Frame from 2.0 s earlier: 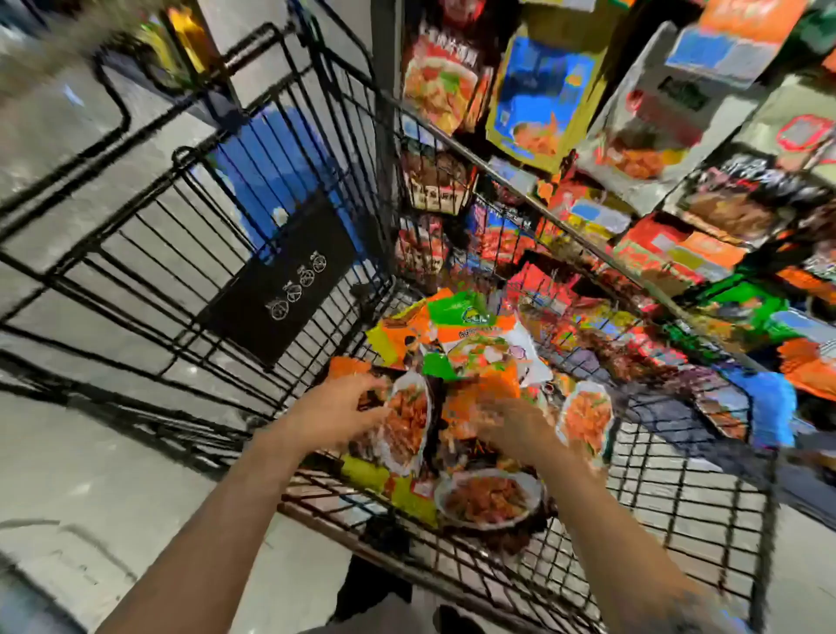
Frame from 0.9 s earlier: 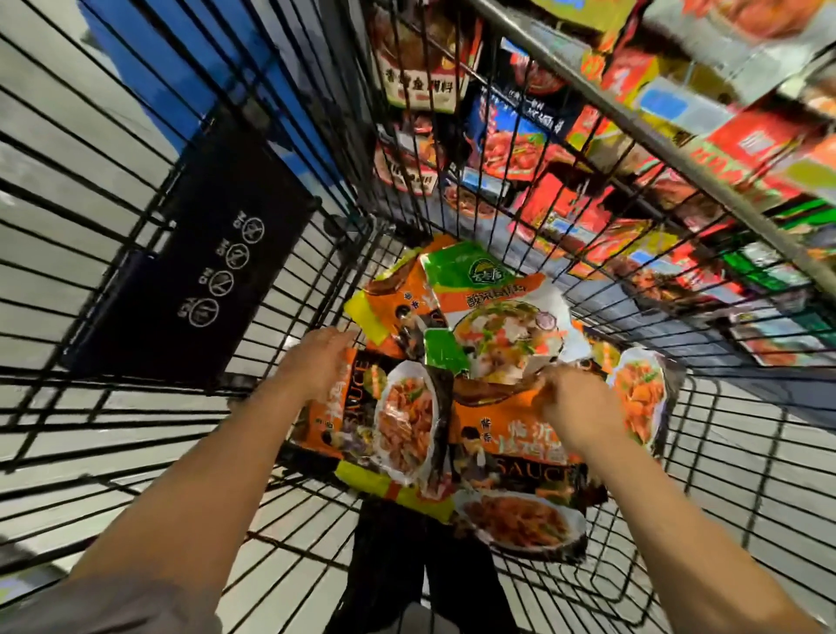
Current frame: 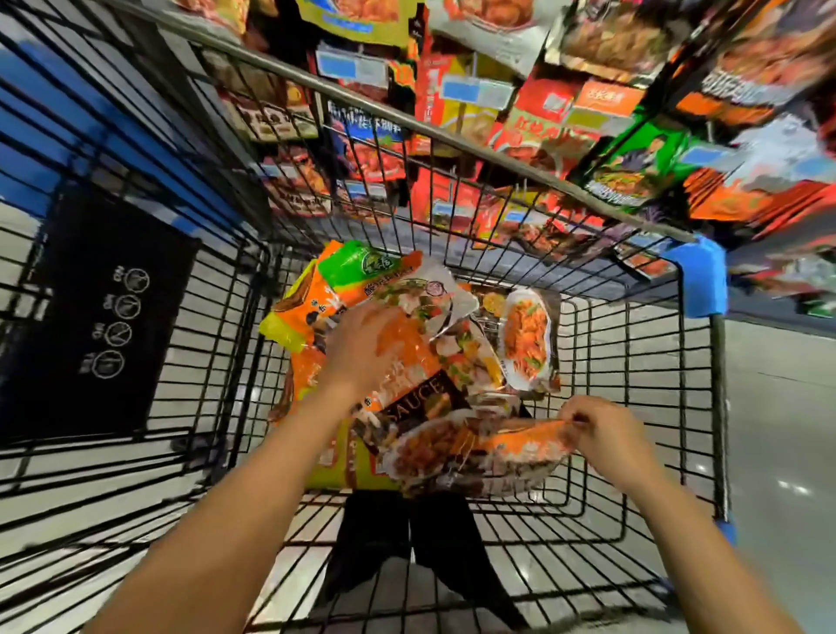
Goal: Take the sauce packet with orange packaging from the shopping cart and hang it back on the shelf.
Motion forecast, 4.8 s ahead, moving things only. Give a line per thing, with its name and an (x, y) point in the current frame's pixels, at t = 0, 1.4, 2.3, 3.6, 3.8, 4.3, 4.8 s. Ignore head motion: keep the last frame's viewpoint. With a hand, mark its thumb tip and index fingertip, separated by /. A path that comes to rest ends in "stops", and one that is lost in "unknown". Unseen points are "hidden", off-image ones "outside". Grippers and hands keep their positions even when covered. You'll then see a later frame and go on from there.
orange and black sauce packet: (503, 455) (483, 454) (464, 444) (470, 439) (476, 452) (489, 463) (484, 463)
orange and black sauce packet: (411, 392) (465, 409) hidden hidden hidden hidden hidden
orange and black sauce packet: (313, 307) (313, 307) (313, 320) (293, 294) (263, 205) (477, 296) (505, 331)
left hand: (401, 345)/(399, 314) (447, 416)/(446, 401) (314, 344)/(307, 336) (247, 295)/(251, 295) (217, 267)/(220, 255) (423, 257)/(426, 257) (474, 323)/(479, 320)
right hand: (565, 433)/(557, 428) (506, 408)/(509, 396) (478, 378)/(468, 381) (509, 409)/(490, 384) (511, 410)/(489, 392) (531, 426)/(511, 409) (541, 480)/(530, 468)

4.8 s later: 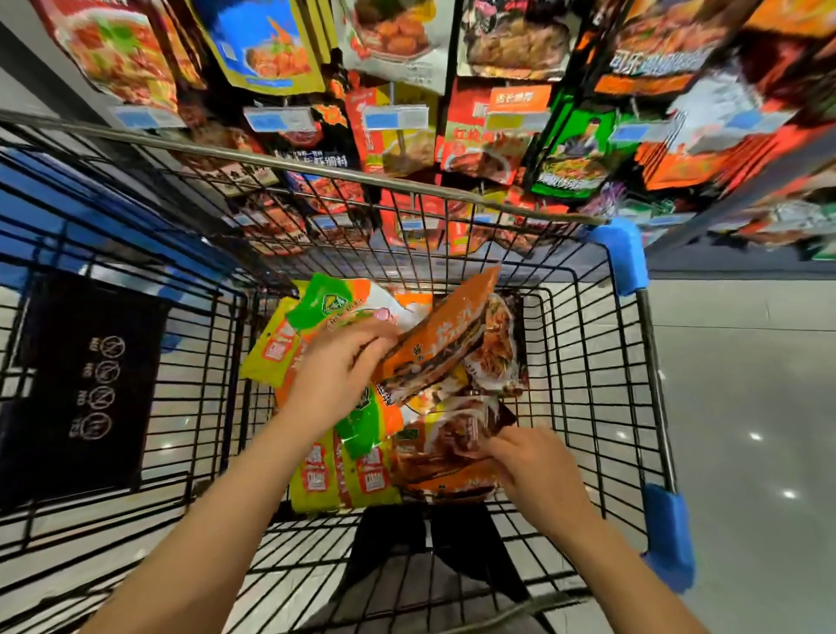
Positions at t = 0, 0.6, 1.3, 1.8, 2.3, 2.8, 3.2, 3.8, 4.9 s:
orange and black sauce packet: (444, 468) (465, 523) (483, 434) (475, 423) (480, 415) (455, 447) (448, 470) (443, 491) (477, 502)
orange and black sauce packet: (438, 340) (479, 479) hidden hidden hidden hidden hidden hidden hidden
orange and black sauce packet: (496, 346) (496, 346) (496, 346) (496, 346) (441, 333) (429, 329) (454, 393) (450, 428) (433, 479)
green and white seasoning packet: (346, 307) (346, 307) (346, 307) (307, 334) (297, 340) stops
green and white seasoning packet: (385, 412) (385, 412) (404, 391) (263, 401) (263, 422) stops
left hand: (389, 340)/(400, 335) (438, 487)/(445, 492) (457, 351)/(462, 326) (358, 406)/(360, 393) (396, 353)/(389, 354) (398, 338)/(402, 331) (437, 424)/(445, 416) (397, 440)/(409, 427) (393, 433)/(395, 424)
right hand: (496, 477)/(483, 467) (518, 510)/(520, 512) (524, 413)/(516, 415) (518, 394)/(513, 394) (524, 380)/(514, 374) (492, 411)/(487, 417) (478, 437)/(470, 440) (483, 458)/(487, 464) (518, 498)/(513, 497)

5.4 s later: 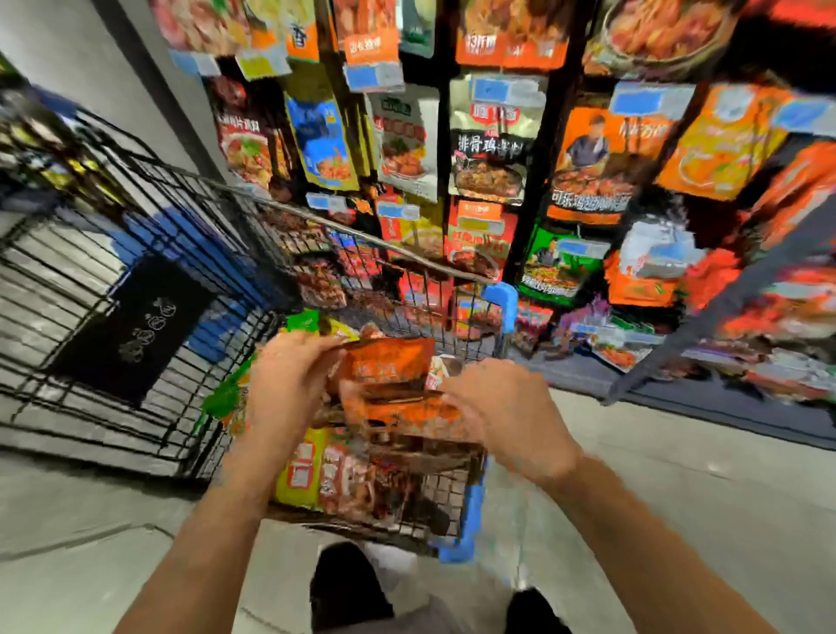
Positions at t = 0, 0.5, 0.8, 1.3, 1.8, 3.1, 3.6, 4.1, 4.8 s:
orange and black sauce packet: (411, 431) outside hidden outside outside outside outside outside outside
orange and black sauce packet: (381, 369) (720, 255) outside outside outside outside outside outside outside
left hand: (342, 348)/(334, 345) (583, 15)/(521, 1) outside outside outside outside unknown
right hand: (449, 403)/(450, 409) outside unknown

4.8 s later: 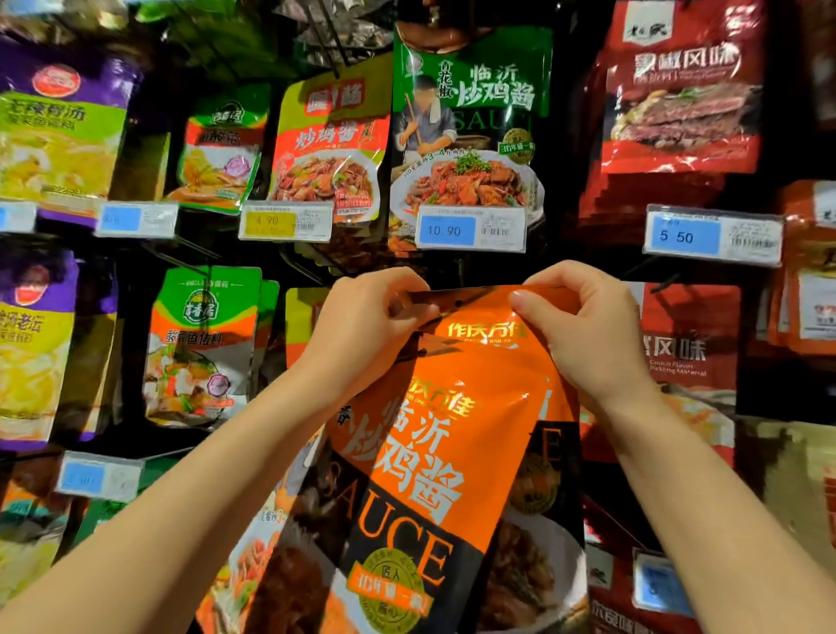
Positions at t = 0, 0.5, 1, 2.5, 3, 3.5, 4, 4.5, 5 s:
orange and black sauce packet: (536, 457) (498, 408) (486, 339) (499, 318) hidden hidden hidden hidden hidden
orange and black sauce packet: (411, 510) (377, 458) (395, 459) (433, 485) (476, 466) (473, 431) (468, 399) (466, 406) (466, 397)
left hand: (438, 301)/(432, 295) (413, 277)/(387, 241) (425, 281)/(421, 244) (451, 276)/(447, 245) (423, 303)/(393, 249) (429, 292)/(412, 274) (424, 258)/(419, 254) stops
right hand: (510, 289)/(516, 295) (520, 262)/(521, 269) (506, 256)/(512, 264) (463, 412)/(523, 325) (522, 326)/(562, 283) (508, 304)/(533, 279) (509, 273)/(522, 265) (506, 279)/(512, 278) (504, 276)/(510, 275)

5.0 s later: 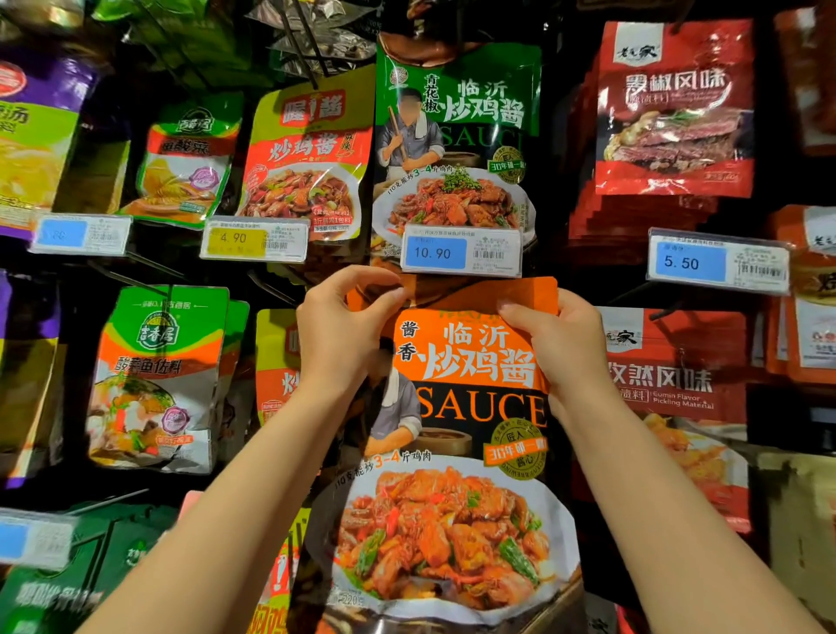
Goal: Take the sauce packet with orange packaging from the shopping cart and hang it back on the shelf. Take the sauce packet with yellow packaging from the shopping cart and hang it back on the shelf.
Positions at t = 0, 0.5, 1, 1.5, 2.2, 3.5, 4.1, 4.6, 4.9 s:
orange and black sauce packet: (457, 438) (465, 446) (452, 433) (452, 409) (449, 407) hidden hidden hidden hidden
left hand: (406, 284)/(401, 278) (407, 300)/(403, 295) (450, 419)/(440, 356) (439, 485)/(444, 400) (430, 459)/(438, 397) unknown
right hand: (497, 303)/(503, 302) (496, 313)/(511, 316) (452, 446)/(480, 365) (465, 465)/(469, 385) (458, 454)/(466, 394) unknown

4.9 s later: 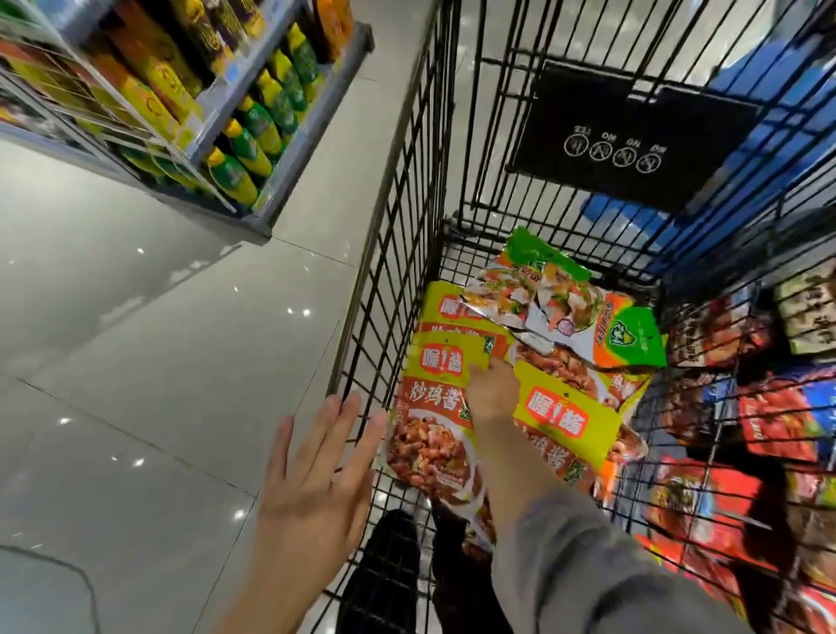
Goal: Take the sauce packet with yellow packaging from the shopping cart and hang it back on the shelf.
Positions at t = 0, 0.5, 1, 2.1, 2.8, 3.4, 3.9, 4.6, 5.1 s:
yellow sauce packet: (449, 467) (454, 488) (516, 574) (552, 534) (532, 491) (544, 472) (541, 483) (509, 548) (534, 610)
yellow sauce packet: (455, 314) (455, 314) (455, 314) (455, 314) (464, 384) (451, 380) (449, 393) (444, 481) (452, 503)
left hand: (368, 468)/(375, 404) (401, 499)/(433, 432) (481, 537)/(482, 535) (567, 399)/(573, 373) (474, 319)/(467, 302) (489, 325)/(467, 281) (475, 336)/(476, 287) (401, 509)/(411, 479) (427, 470)/(428, 464)

